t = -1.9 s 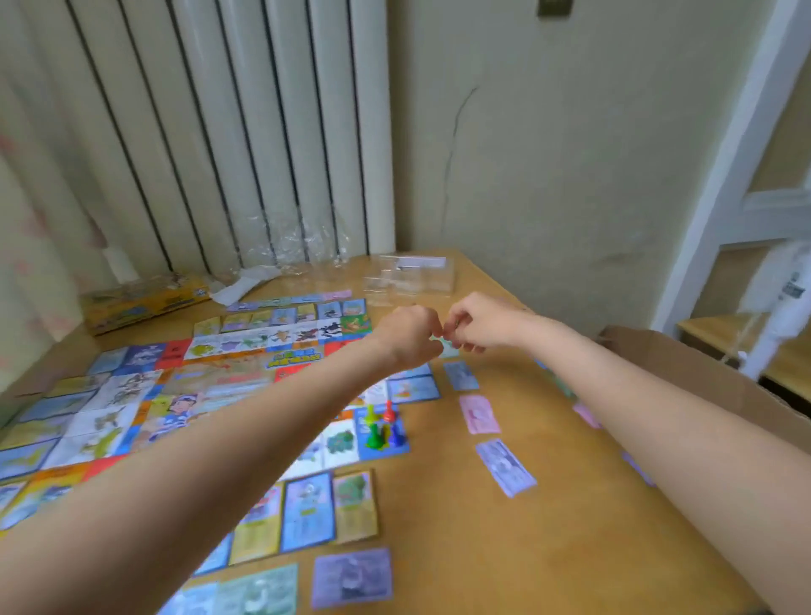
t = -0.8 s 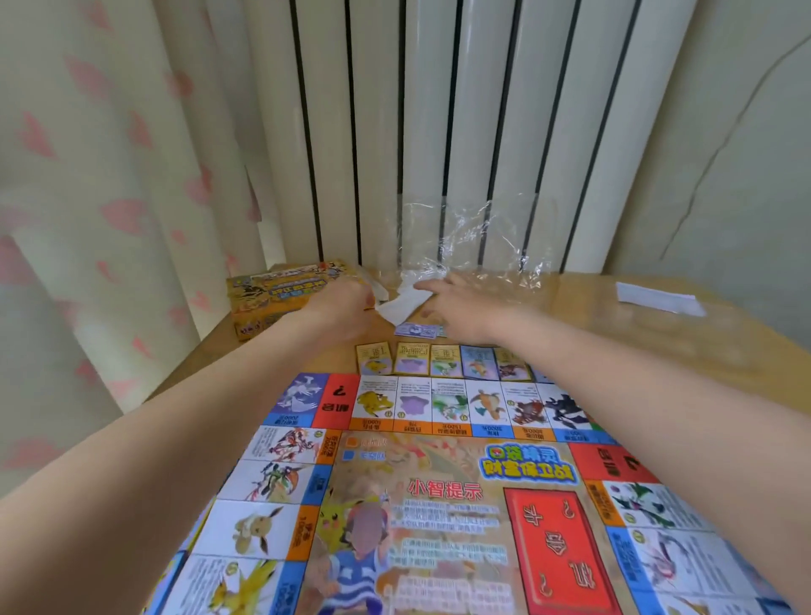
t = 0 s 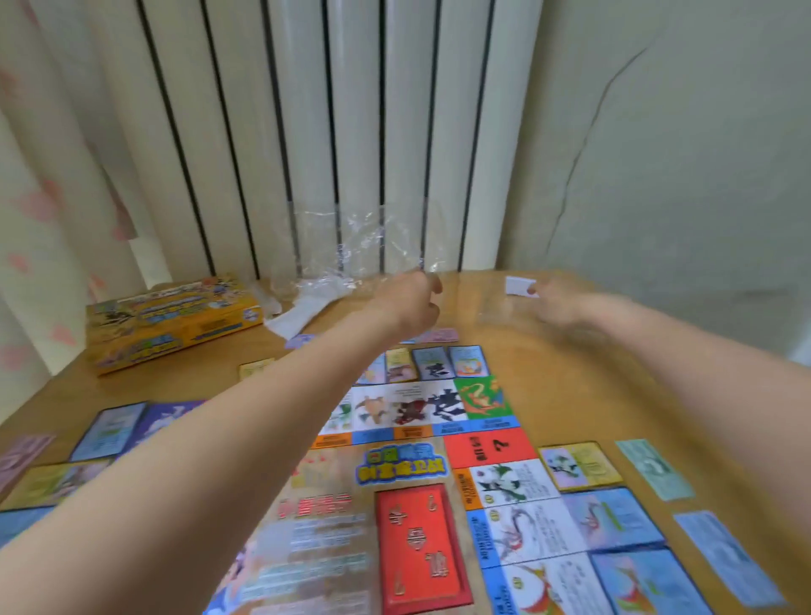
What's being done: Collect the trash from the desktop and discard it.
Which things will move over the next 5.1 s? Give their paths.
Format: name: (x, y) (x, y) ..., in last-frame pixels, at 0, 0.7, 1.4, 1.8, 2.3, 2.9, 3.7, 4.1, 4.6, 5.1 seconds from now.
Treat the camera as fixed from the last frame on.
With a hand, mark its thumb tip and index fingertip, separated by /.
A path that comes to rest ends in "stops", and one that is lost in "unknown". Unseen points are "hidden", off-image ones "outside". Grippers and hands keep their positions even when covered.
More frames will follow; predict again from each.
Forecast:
yellow game box: (175, 322) (175, 322) (175, 322) (175, 322) (175, 322) (160, 313) (270, 341) (388, 298) (320, 386) (175, 525)
clear plastic tray: (522, 308) (549, 341) (562, 346) (540, 334) (540, 334) (540, 334) (540, 334) (540, 334) (519, 325) (385, 257)
white paper sheet: (522, 287) (534, 284) (544, 230) (547, 335) (544, 334) (541, 333) (541, 333) (541, 333) (525, 307) (400, 233)
left hand: (435, 305)/(444, 284) (524, 342)/(526, 318) (526, 335)/(527, 309) (464, 311)/(476, 300) (196, 322)/(205, 297) (153, 357)/(158, 320) (270, 214)/(241, 201) (425, 170)/(372, 129) (385, 205)/(378, 238) (271, 308)/(258, 355)
right hand: (525, 308)/(526, 296) (505, 300)/(519, 298) (552, 244)/(563, 241) (548, 303)/(554, 323) (336, 300)/(319, 300) (219, 312)/(227, 291) (365, 207)/(344, 168) (554, 324)/(549, 321) (563, 334)/(553, 344) (448, 302)/(429, 305)

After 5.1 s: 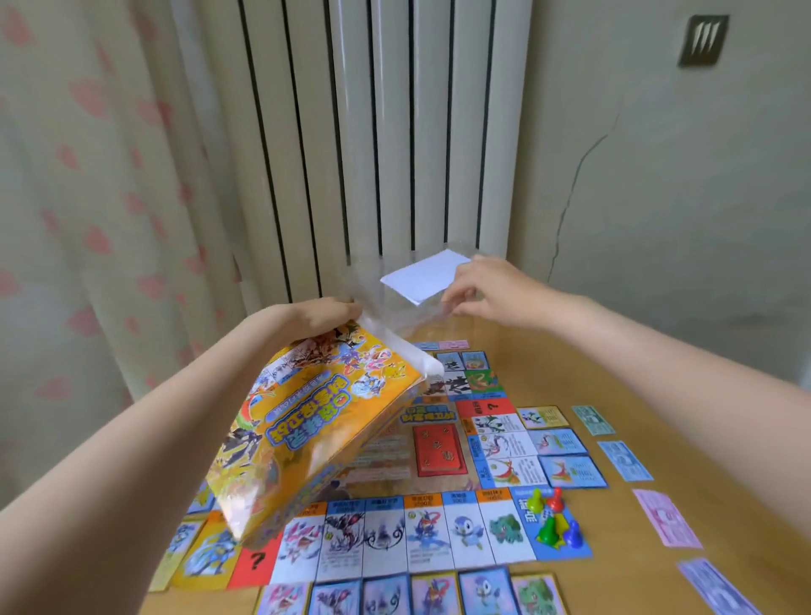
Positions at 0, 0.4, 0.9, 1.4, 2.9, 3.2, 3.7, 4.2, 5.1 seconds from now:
yellow game box: (317, 416) (294, 421) (296, 415) (355, 391) (340, 419) (338, 415) (339, 415) (337, 430) (548, 280)
clear plastic tray: (416, 289) (400, 309) (398, 307) (378, 228) hidden hidden hidden hidden hidden
white paper sheet: (424, 275) (395, 306) (384, 313) (378, 253) hidden hidden hidden hidden hidden
left hand: (359, 314)/(352, 338) (331, 303)/(327, 334) (333, 285)/(327, 315) (312, 256)/(318, 276) (279, 310)/(255, 310) (279, 305)/(278, 315) (304, 312)/(295, 313) (310, 314)/(314, 325) (427, 309)/(422, 296)
right hand: (447, 307)/(438, 310) (429, 340)/(421, 342) (424, 341)/(409, 349) (380, 225)/(422, 142) (397, 287)/(384, 262) (409, 272)/(400, 289) (385, 316)/(367, 301) (382, 318)/(364, 320) (576, 297)/(594, 302)

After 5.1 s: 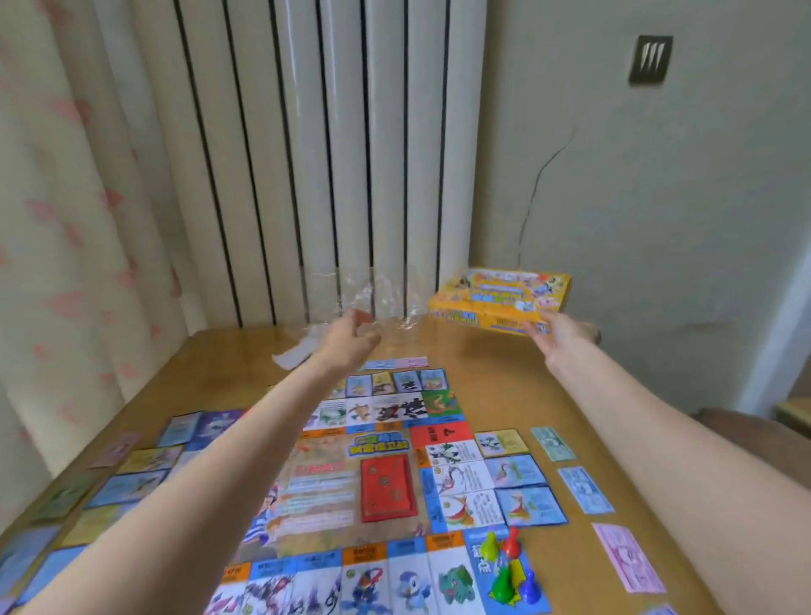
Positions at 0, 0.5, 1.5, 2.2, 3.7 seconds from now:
yellow game box: (502, 298) (508, 327) (464, 333) hidden hidden
white tissue: (299, 351) (299, 351) (279, 296) (369, 338) hidden
clear plastic wrapper: (367, 299) (367, 299) (336, 241) (403, 309) hidden
left hand: (376, 329)/(372, 314) (352, 339)/(350, 332) (261, 271)/(254, 263) (338, 234)/(345, 251) unknown
right hand: (533, 313)/(551, 319) (468, 329)/(468, 325) (398, 219)/(425, 216) (367, 200)/(371, 176) unknown

